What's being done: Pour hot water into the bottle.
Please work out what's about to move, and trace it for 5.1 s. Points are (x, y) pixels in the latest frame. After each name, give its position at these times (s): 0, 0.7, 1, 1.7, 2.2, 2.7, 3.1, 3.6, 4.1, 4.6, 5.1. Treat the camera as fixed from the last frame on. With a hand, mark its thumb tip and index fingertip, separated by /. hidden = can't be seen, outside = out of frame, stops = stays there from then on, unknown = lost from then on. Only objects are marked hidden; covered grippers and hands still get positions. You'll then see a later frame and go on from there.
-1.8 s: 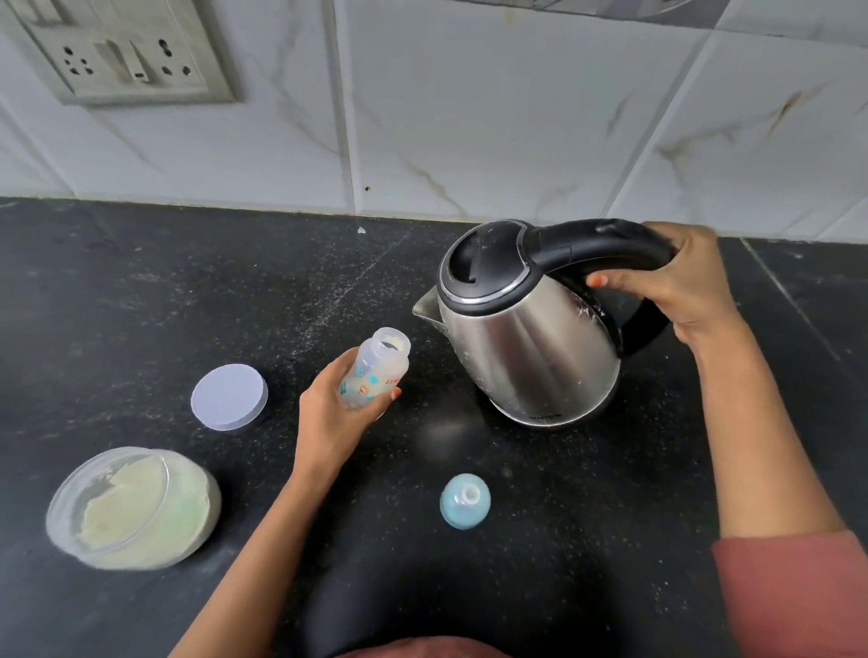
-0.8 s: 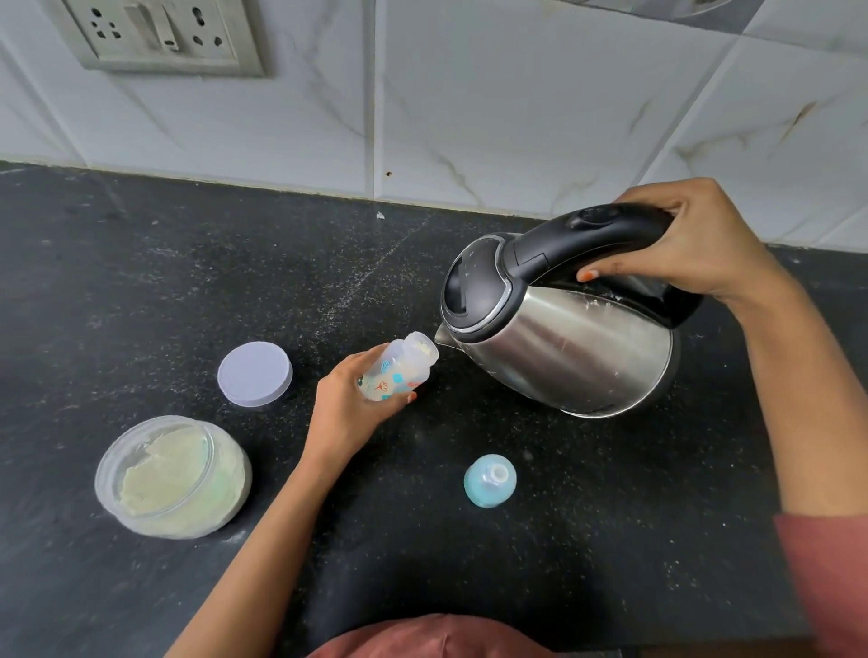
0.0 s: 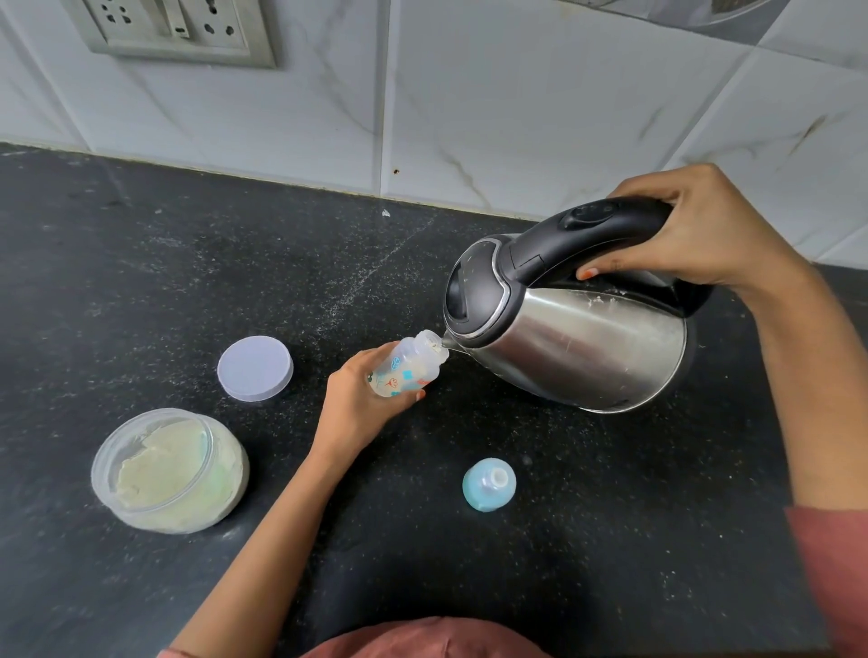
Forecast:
steel electric kettle: (575, 309) (578, 307) (584, 305) (588, 303) stops
right hand: (575, 275)/(585, 230) (584, 269)/(595, 222) (588, 267)/(595, 221) (594, 264)/(605, 218) (592, 257)/(606, 214) (594, 259)/(603, 216) (590, 258)/(604, 214) (593, 262)/(607, 216) (592, 261)/(600, 218) (593, 259)/(596, 218) (589, 263)/(590, 219)

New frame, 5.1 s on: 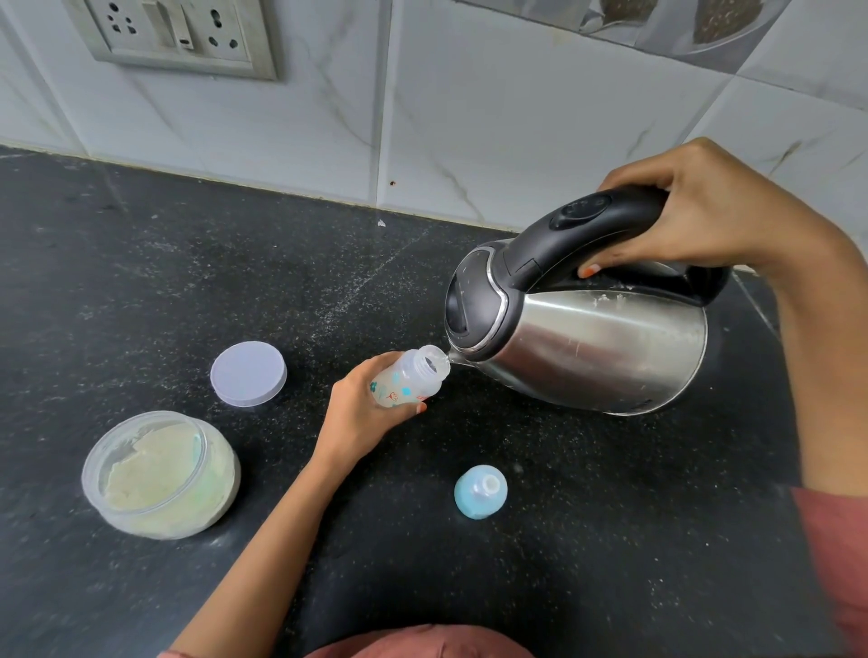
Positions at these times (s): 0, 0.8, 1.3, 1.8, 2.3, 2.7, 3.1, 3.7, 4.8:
steel electric kettle: (580, 308) (588, 305) (589, 305) (590, 303) (595, 302) (597, 299) (592, 303) (593, 302) (619, 355)
right hand: (579, 272)/(580, 231) (587, 269)/(586, 228) (588, 270)/(584, 229) (587, 268)/(585, 227) (591, 265)/(586, 224) (595, 259)/(590, 223) (590, 265)/(591, 225) (591, 264)/(589, 224) (695, 320)/(727, 281)

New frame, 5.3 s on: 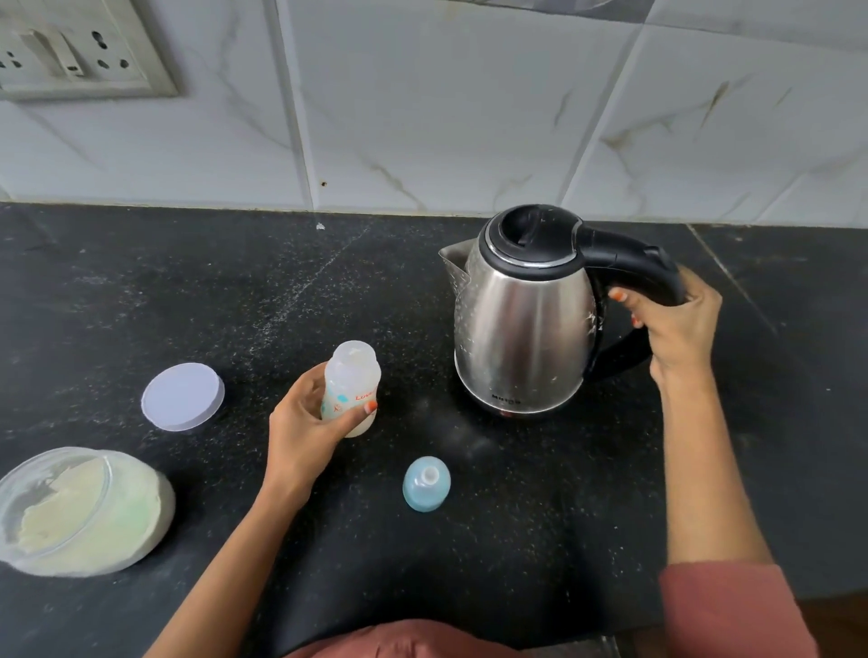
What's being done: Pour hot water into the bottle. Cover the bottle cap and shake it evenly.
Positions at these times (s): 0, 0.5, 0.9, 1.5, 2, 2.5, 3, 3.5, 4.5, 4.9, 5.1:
clear patterned baby bottle: (350, 389) (354, 391) (356, 399) (334, 448) (313, 494) (305, 504) (303, 516) stops
blue bottle cap with clear dome: (426, 483) (426, 483) (426, 483) (426, 483) (426, 480) (348, 471) (299, 486) (305, 484) (309, 482) stops
left hand: (371, 408)/(338, 361) (376, 411)/(345, 367) (379, 420)/(347, 374) (357, 475)/(324, 422) (335, 521)/(304, 466) (333, 534)/(297, 477) (335, 537)/(307, 472) (332, 532)/(302, 474) stops
right hand: (613, 282)/(634, 261) (615, 289)/(627, 271) (607, 294)/(626, 270) (571, 382)/(592, 354) (408, 503)/(421, 444) (328, 495)/(360, 424) (283, 523)/(298, 437) (275, 528)/(323, 431) (290, 524)/(314, 458) (308, 534)/(307, 457) (289, 524)/(323, 456)

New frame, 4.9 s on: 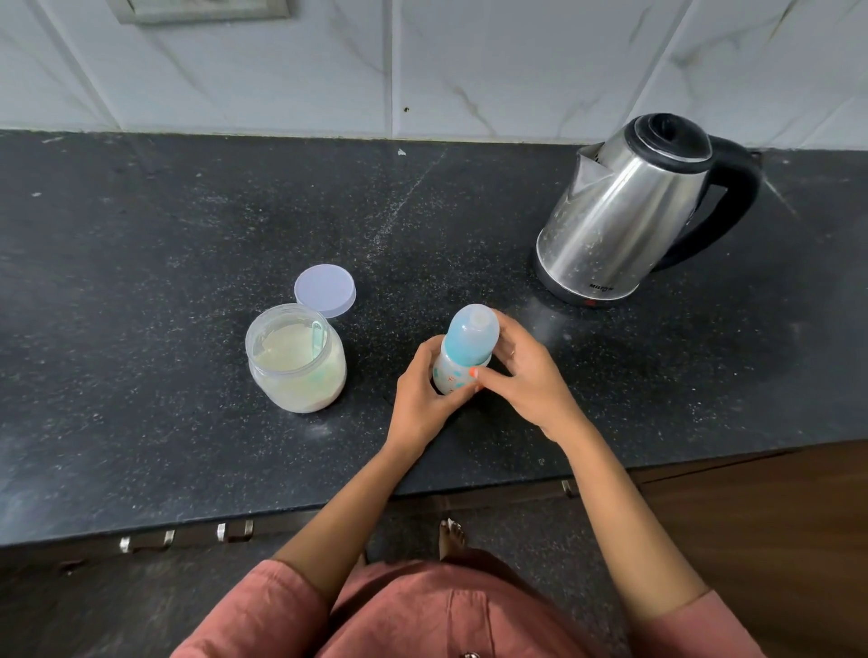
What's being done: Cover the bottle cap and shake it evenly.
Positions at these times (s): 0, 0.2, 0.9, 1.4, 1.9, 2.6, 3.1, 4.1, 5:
clear patterned baby bottle: (454, 372) (455, 372) (455, 373) (456, 372) (457, 372) (457, 373) (455, 373) (459, 374) (504, 325)
blue bottle cap with clear dome: (471, 334) (472, 334) (472, 335) (471, 335) (472, 336) (472, 335) (471, 337) (472, 338) (540, 303)
left hand: (478, 382)/(457, 337) (478, 382)/(456, 336) (478, 381)/(455, 336) (478, 382)/(456, 336) (480, 384)/(458, 337) (478, 383)/(455, 337) (482, 387)/(460, 333) (462, 399)/(449, 342) (424, 346)/(409, 310)
right hand: (469, 377)/(471, 313) (454, 370)/(479, 316) (442, 365)/(472, 310) (455, 370)/(474, 316) (459, 373)/(458, 314) (446, 366)/(463, 321) (458, 374)/(458, 317) (433, 374)/(470, 332) (531, 293)/(507, 300)

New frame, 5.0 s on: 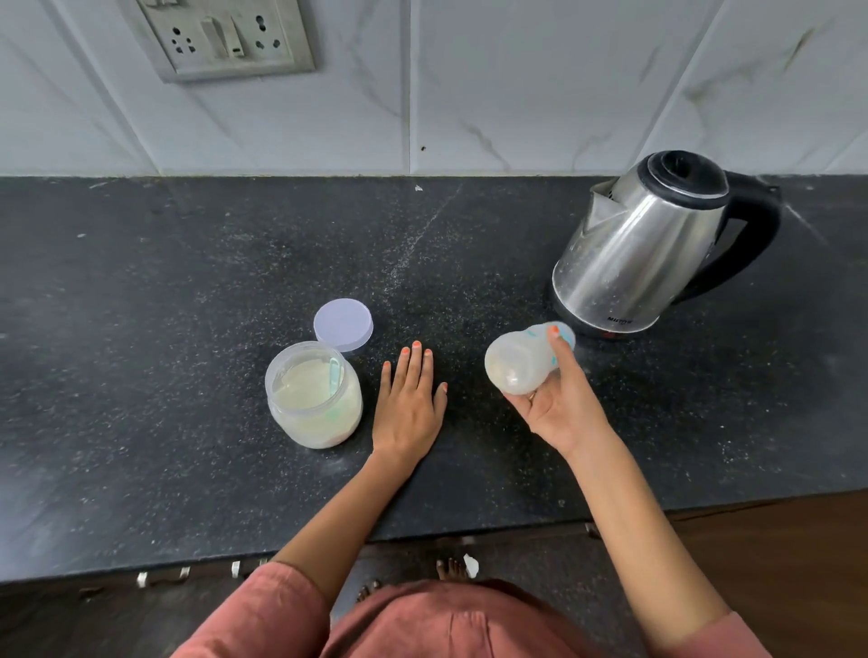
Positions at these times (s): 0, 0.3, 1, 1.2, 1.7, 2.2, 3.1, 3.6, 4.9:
clear patterned baby bottle: (519, 361) (528, 361) (502, 397) (551, 343) (496, 400) (508, 397) (547, 354) (511, 383) (504, 398)
blue bottle cap with clear dome: (556, 339) (575, 305) (538, 329) (619, 315) (536, 333) (558, 335) (620, 327) (568, 332) (550, 335)
right hand: (547, 330)/(523, 336) (540, 335)/(533, 322) (506, 370)/(506, 358) (569, 323)/(568, 314) (505, 372)/(502, 359) (524, 364)/(517, 351) (558, 333)/(562, 322) (513, 356)/(523, 340) (502, 374)/(510, 356)

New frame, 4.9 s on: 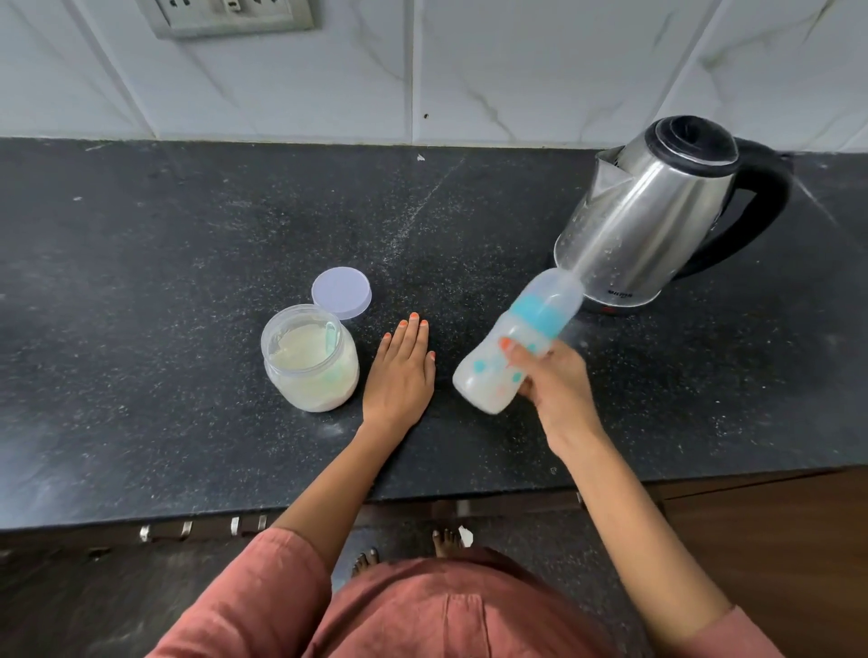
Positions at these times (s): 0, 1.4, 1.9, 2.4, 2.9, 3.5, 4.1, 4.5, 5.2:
clear patterned baby bottle: (499, 365) (481, 373) (484, 384) (523, 341) (529, 328) (499, 376) (534, 329) (522, 333) (517, 342)
blue bottle cap with clear dome: (548, 303) (520, 302) (518, 311) (585, 291) (596, 284) (539, 307) (602, 288) (588, 288) (574, 284)
right hand: (498, 340)/(507, 323) (480, 344)/(487, 330) (479, 357)/(486, 340) (533, 315)/(539, 303) (533, 307)/(545, 295) (501, 347)/(508, 335) (544, 306)/(551, 293) (527, 310)/(537, 297) (521, 315)/(533, 301)

